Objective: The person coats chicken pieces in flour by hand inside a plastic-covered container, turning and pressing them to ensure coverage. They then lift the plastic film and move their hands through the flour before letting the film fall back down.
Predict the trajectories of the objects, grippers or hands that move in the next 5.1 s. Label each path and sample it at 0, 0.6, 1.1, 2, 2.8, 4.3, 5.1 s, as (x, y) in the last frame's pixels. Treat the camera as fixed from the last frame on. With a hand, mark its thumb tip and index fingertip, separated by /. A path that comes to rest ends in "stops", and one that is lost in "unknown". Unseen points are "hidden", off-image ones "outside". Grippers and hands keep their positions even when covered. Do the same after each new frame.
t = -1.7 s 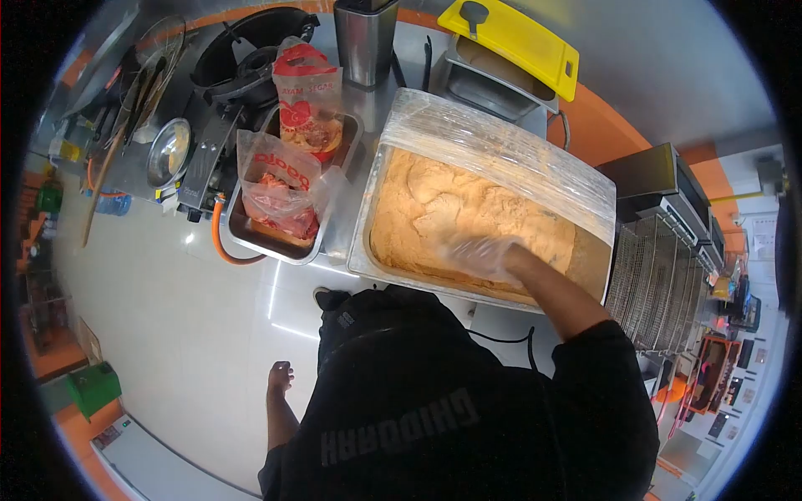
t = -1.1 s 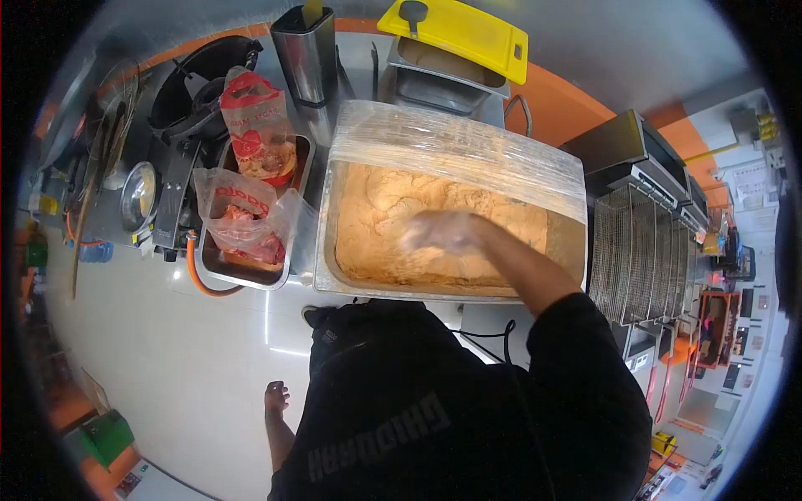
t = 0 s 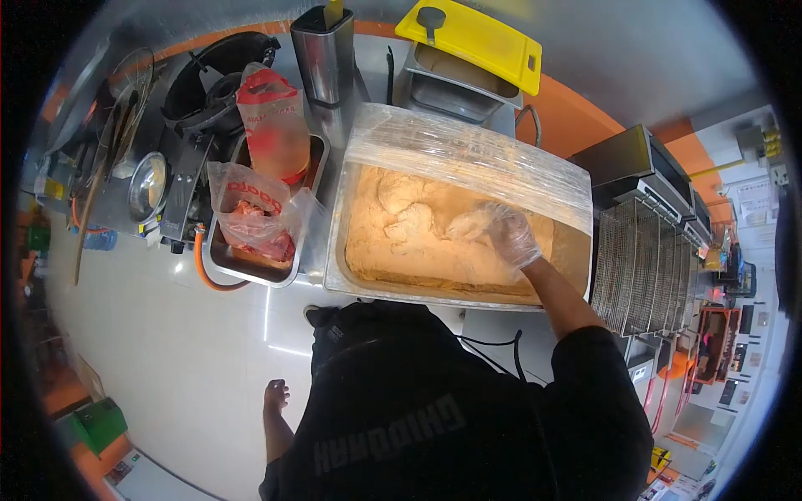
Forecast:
flour-coated chicken piece: (411, 223) (411, 223) (411, 223) (411, 223) (400, 210) (411, 231) (417, 234)
clear plastic glove: (510, 234) (523, 235) (448, 264) (447, 225) (439, 217) (459, 235) (533, 229)
left hand: (284, 381)/(284, 382) (281, 378)/(281, 377) (280, 376)/(279, 375) (276, 375)/(276, 375) (278, 373)/(279, 373) (285, 388)/(281, 382) (276, 368)/(277, 367)
right hand: (490, 225)/(487, 211) (506, 219)/(508, 213) (427, 273)/(435, 263) (416, 221)/(418, 222) (407, 220)/(393, 199) (430, 244)/(423, 232) (499, 219)/(500, 210)

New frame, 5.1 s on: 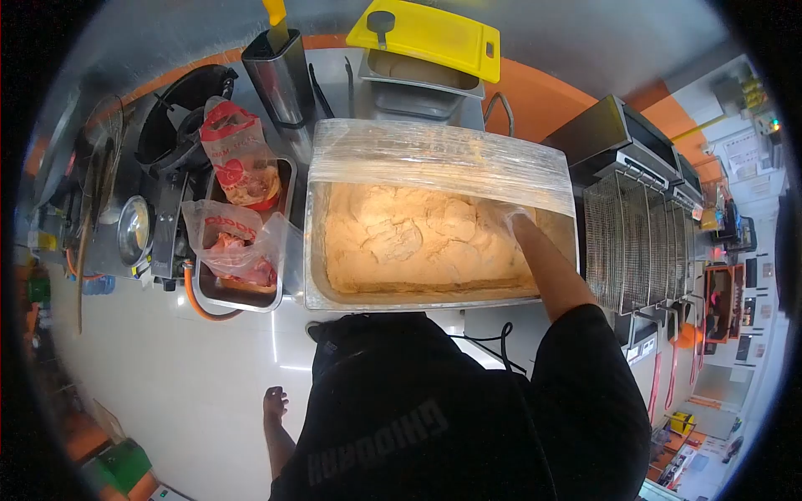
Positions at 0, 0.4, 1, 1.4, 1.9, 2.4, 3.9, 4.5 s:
flour-coated chicken piece: (454, 220) (453, 214) (454, 219) (452, 212) (438, 209) (479, 214) hidden hidden
clear plastic glove: (511, 219) (483, 219) (510, 217) (475, 216) (472, 219) (494, 216) (493, 261) (474, 207)
right hand: (475, 214)/(475, 205) (455, 210)/(454, 196) (497, 215)/(496, 211) (447, 219)/(447, 207) (457, 211)/(448, 202) (478, 201)/(480, 183) (467, 273)/(471, 270) (452, 181)/(454, 165)

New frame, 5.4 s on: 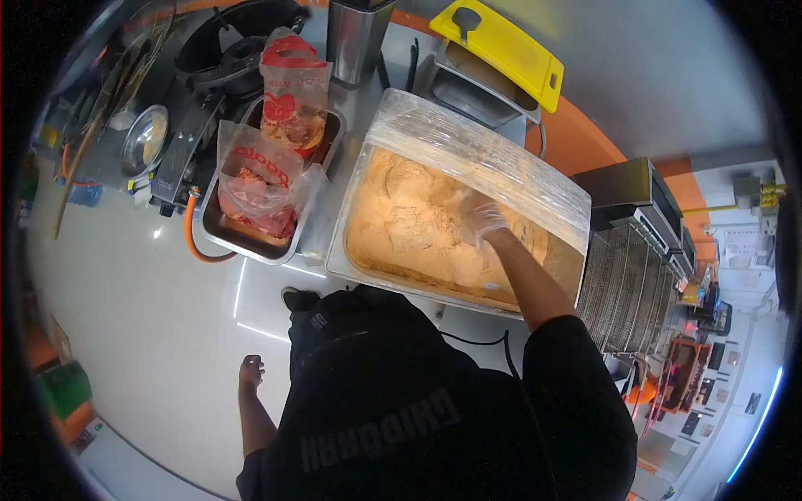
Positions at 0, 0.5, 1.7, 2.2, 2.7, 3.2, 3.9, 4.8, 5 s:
clear plastic glove: (479, 215) (497, 230) (514, 222) (494, 232) (512, 229) (503, 214) (507, 235) (527, 261) (526, 261)
left hand: (260, 357)/(260, 357) (260, 367)/(260, 367) (261, 365)/(260, 367) (260, 360)/(259, 361) (260, 359)/(259, 359) (260, 364)/(259, 363) (257, 358)/(257, 359) (464, 240)/(465, 230) (457, 241)/(457, 237)
right hand: (460, 205)/(459, 193) (486, 217)/(485, 209) (496, 202)/(500, 187) (470, 227)/(470, 194) (491, 214)/(493, 198) (480, 191)/(485, 178) (484, 209)/(482, 200) (520, 235)/(500, 227) (514, 240)/(493, 228)

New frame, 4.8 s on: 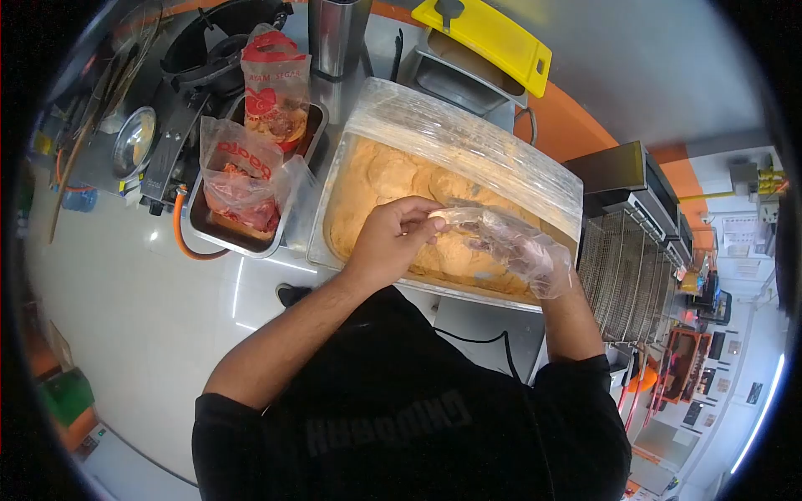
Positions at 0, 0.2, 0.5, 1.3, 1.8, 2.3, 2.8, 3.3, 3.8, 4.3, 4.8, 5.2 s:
clear plastic glove: (511, 244) (510, 245) (509, 249) (483, 242) (477, 233) (451, 228) (379, 219) (441, 204) (498, 211) (484, 226) (488, 253) (501, 258)
left hand: (443, 224)/(444, 214) (435, 225)/(437, 222) (430, 223)/(433, 228) (394, 225)/(392, 221) (385, 216)/(387, 210) (257, 244)/(254, 231) (229, 346)/(227, 342) (240, 363)/(239, 359) (244, 357)/(243, 354) (235, 355)/(233, 352) (228, 333)/(227, 331) (212, 289)/(205, 280)
right hand: (503, 217)/(482, 210) (496, 222)/(476, 211) (496, 223)/(473, 216) (445, 240)/(440, 206) (439, 241)/(439, 188) (414, 237)/(408, 197) (359, 233)/(353, 226) (411, 213)/(410, 209) (468, 198)/(476, 171) (453, 221)/(454, 193) (465, 249)/(459, 223) (478, 255)/(470, 237)

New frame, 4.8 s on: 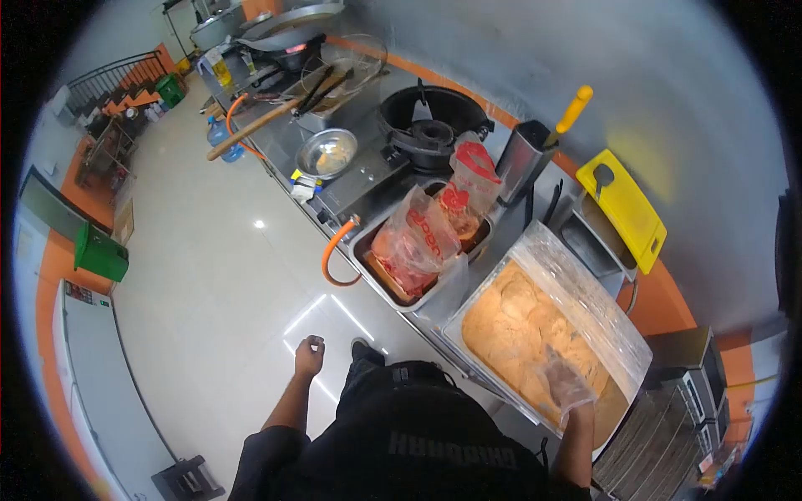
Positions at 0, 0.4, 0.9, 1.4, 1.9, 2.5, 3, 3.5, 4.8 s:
clear plastic glove: (565, 382) (570, 392) (574, 393) (584, 389) (566, 360) (587, 379) (652, 364) (625, 319) (373, 288)
left hand: (323, 344)/(321, 342) (359, 307)/(356, 298) (326, 383)/(321, 382) (346, 326)/(345, 322) (545, 402)/(533, 386) (547, 357)/(537, 357) (595, 303)/(584, 303) (584, 282)/(575, 278) (225, 313)/(229, 309)
right hand: (552, 373)/(555, 354) (557, 382)/(557, 367) (560, 379)/(559, 365) (567, 378)/(566, 365) (539, 337)/(543, 328) (547, 364)/(547, 351) (616, 392)/(620, 374) (664, 384)/(653, 364) (294, 280)/(306, 249)

